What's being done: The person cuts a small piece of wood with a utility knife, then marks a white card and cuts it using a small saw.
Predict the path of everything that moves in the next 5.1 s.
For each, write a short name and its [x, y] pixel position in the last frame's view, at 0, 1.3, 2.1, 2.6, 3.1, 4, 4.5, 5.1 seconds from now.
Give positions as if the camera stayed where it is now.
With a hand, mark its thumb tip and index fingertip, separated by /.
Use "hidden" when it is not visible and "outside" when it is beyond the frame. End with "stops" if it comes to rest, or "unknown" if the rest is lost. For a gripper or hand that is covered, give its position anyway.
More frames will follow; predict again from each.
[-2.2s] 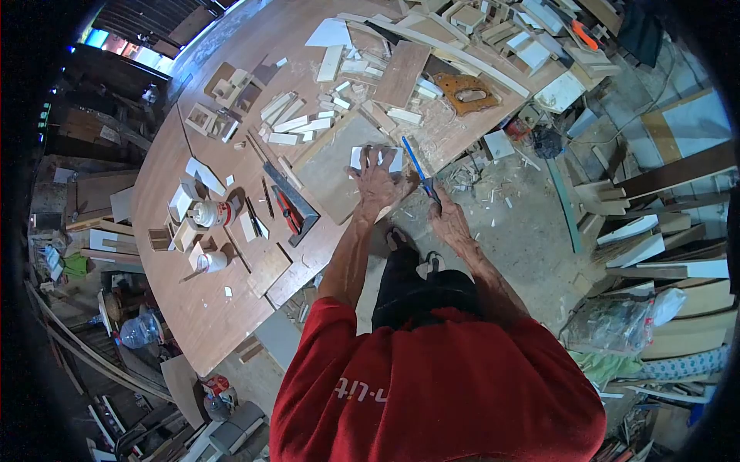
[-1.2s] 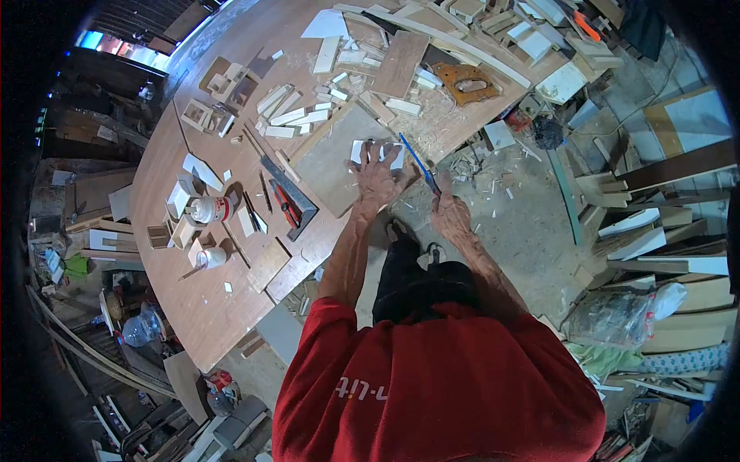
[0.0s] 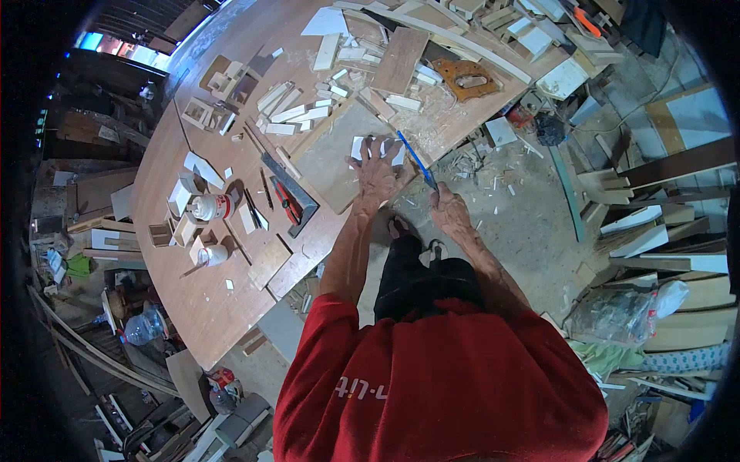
small saw with blue blade and red handle: [429, 178] [426, 173] [421, 164] [420, 162] [424, 167] [420, 161] [425, 166] [428, 171]
right hand: [434, 194]/[436, 191] [426, 197]/[434, 177] [426, 188]/[433, 175] [428, 188]/[433, 178] [429, 190]/[433, 177] [429, 180]/[434, 172] [433, 190]/[436, 181] [437, 193]/[443, 185]

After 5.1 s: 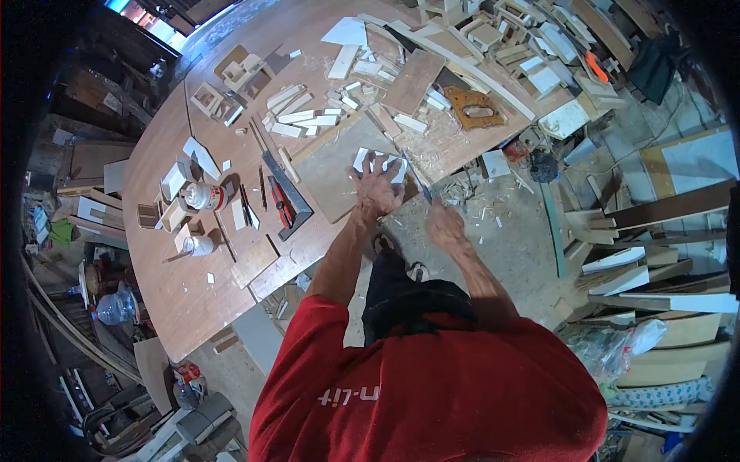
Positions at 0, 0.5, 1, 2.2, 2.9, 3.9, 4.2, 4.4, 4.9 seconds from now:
left hand: [397, 191]/[398, 164] [399, 191]/[399, 164] [399, 190]/[399, 164] [390, 194]/[394, 160] [402, 176]/[380, 154] [404, 186]/[387, 162] [402, 171]/[387, 154] stops

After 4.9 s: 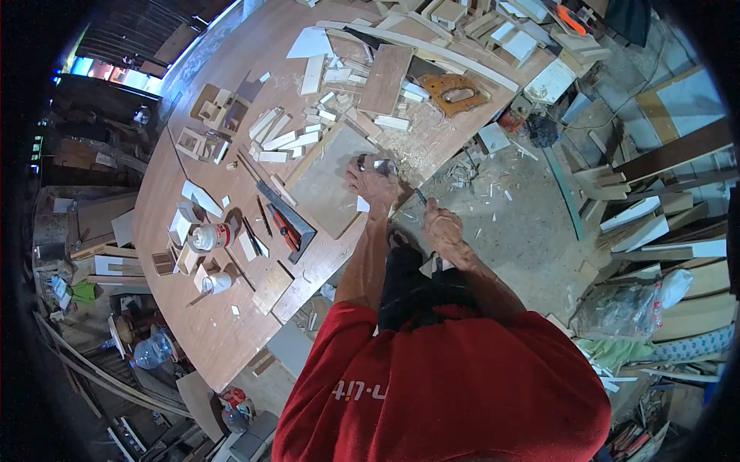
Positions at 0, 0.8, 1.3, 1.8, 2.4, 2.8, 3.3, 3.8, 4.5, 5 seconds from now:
small saw with blue blade and red handle: [421, 196] [414, 187] [412, 182] [412, 181] [428, 190] [433, 195] [430, 197] stops
left hand: [391, 168]/[376, 159] [393, 168]/[378, 160] [395, 183]/[383, 164] [396, 183]/[388, 166] [393, 185]/[367, 163] [389, 193]/[377, 160] [382, 197]/[387, 174] [382, 192]/[386, 168] [395, 186]/[382, 165] [394, 187]/[381, 165]
right hand: [427, 224]/[434, 200] [419, 215]/[426, 191] [418, 207]/[423, 191] [419, 209]/[425, 191] [432, 214]/[438, 204] [437, 214]/[444, 206] [434, 214]/[440, 210] stops

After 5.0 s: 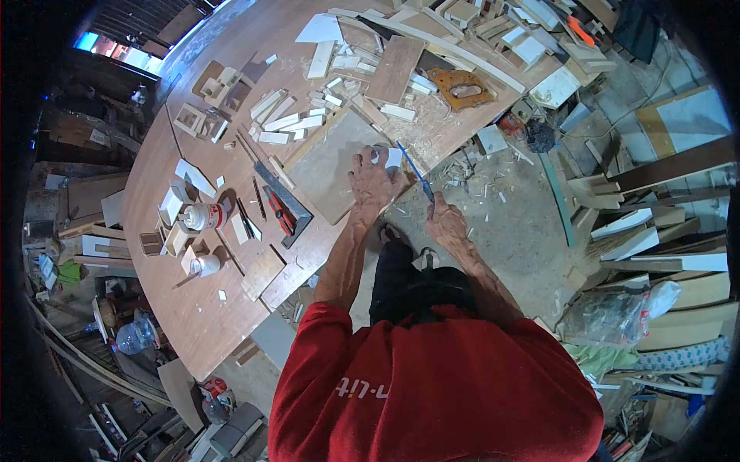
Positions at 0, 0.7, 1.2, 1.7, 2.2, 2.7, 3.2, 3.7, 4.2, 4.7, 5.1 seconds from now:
small saw with blue blade and red handle: [427, 189] [427, 188] [426, 187] [425, 184] [416, 172] [414, 171] [425, 183] [421, 177] [413, 167] [412, 168] [421, 179]
right hand: [429, 208]/[436, 197] [431, 212]/[438, 196] [431, 212]/[436, 194] [428, 215]/[434, 200] [420, 199]/[428, 181] [421, 194]/[428, 177] [430, 205]/[435, 186] [429, 198]/[433, 189] [423, 191]/[427, 177] [421, 188]/[425, 174] [424, 201]/[429, 187]

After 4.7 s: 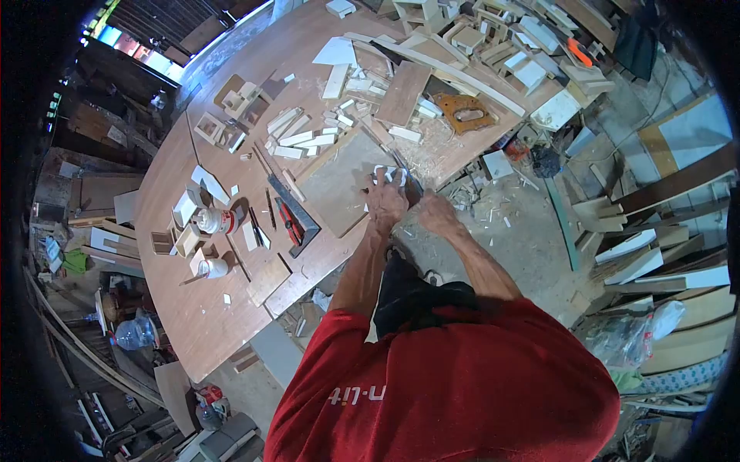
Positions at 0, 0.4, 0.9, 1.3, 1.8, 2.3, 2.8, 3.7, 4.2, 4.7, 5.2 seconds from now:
white rectangular card: [388, 179] [389, 179] [382, 185] [382, 182] [380, 180] [380, 179] [385, 178] [359, 178] [348, 154] [341, 135] [328, 146]
small saw with blue blade and red handle: [416, 187] [424, 198] [434, 203] [430, 201] [430, 201] [426, 202] [440, 206] [388, 166] [377, 164] stops
left hand: [403, 195]/[401, 174] [403, 195]/[401, 173] [396, 199]/[394, 166] [389, 201]/[389, 172] [397, 193]/[395, 167] [397, 196]/[397, 171] [394, 197]/[390, 163] [377, 199]/[361, 160] [356, 180]/[339, 136] [336, 127]/[332, 125] [323, 136]/[317, 137]
right hand: [424, 206]/[428, 193] [426, 218]/[431, 206] [437, 219]/[442, 217] [433, 218]/[439, 211] [432, 218]/[438, 211] [431, 216]/[435, 212] [441, 220]/[446, 219] [392, 181]/[401, 161] [369, 164]/[371, 164] [398, 115]/[406, 97] [404, 94]/[379, 80]

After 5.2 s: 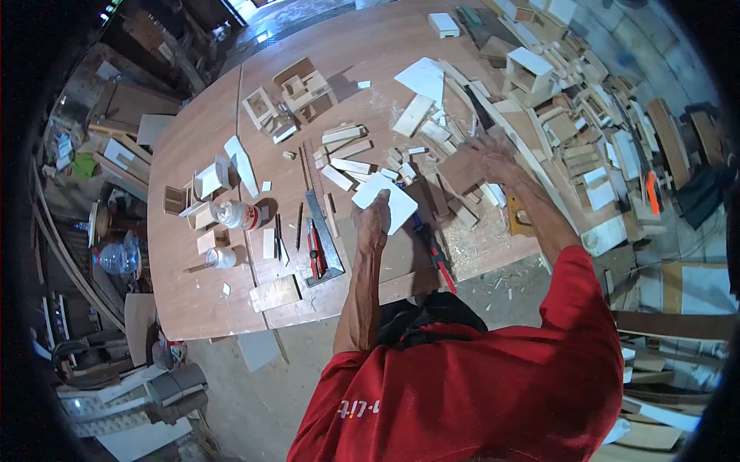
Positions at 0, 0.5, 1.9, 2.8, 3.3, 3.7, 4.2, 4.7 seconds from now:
white rectangular card: [385, 202] [391, 169] [395, 204] [403, 228] [390, 219] [388, 224] [389, 215] [384, 200]
wooden sanding block with maroon sandpaper: [472, 165] [431, 182] [431, 228] [433, 243] [404, 239] [428, 212] [418, 226] [414, 241]
left hand: [383, 191]/[377, 185] [391, 158]/[380, 153] [382, 202]/[366, 192] [404, 229]/[405, 217] [385, 195]/[409, 198] [364, 206]/[386, 200] [389, 209]/[386, 192] [384, 197]/[381, 183]
right hand: [481, 172]/[462, 146] [441, 182]/[434, 167] [458, 222]/[429, 209] [434, 235]/[448, 210] [393, 240]/[415, 210] [416, 202]/[434, 184] [421, 221]/[418, 214] [417, 231]/[411, 225]

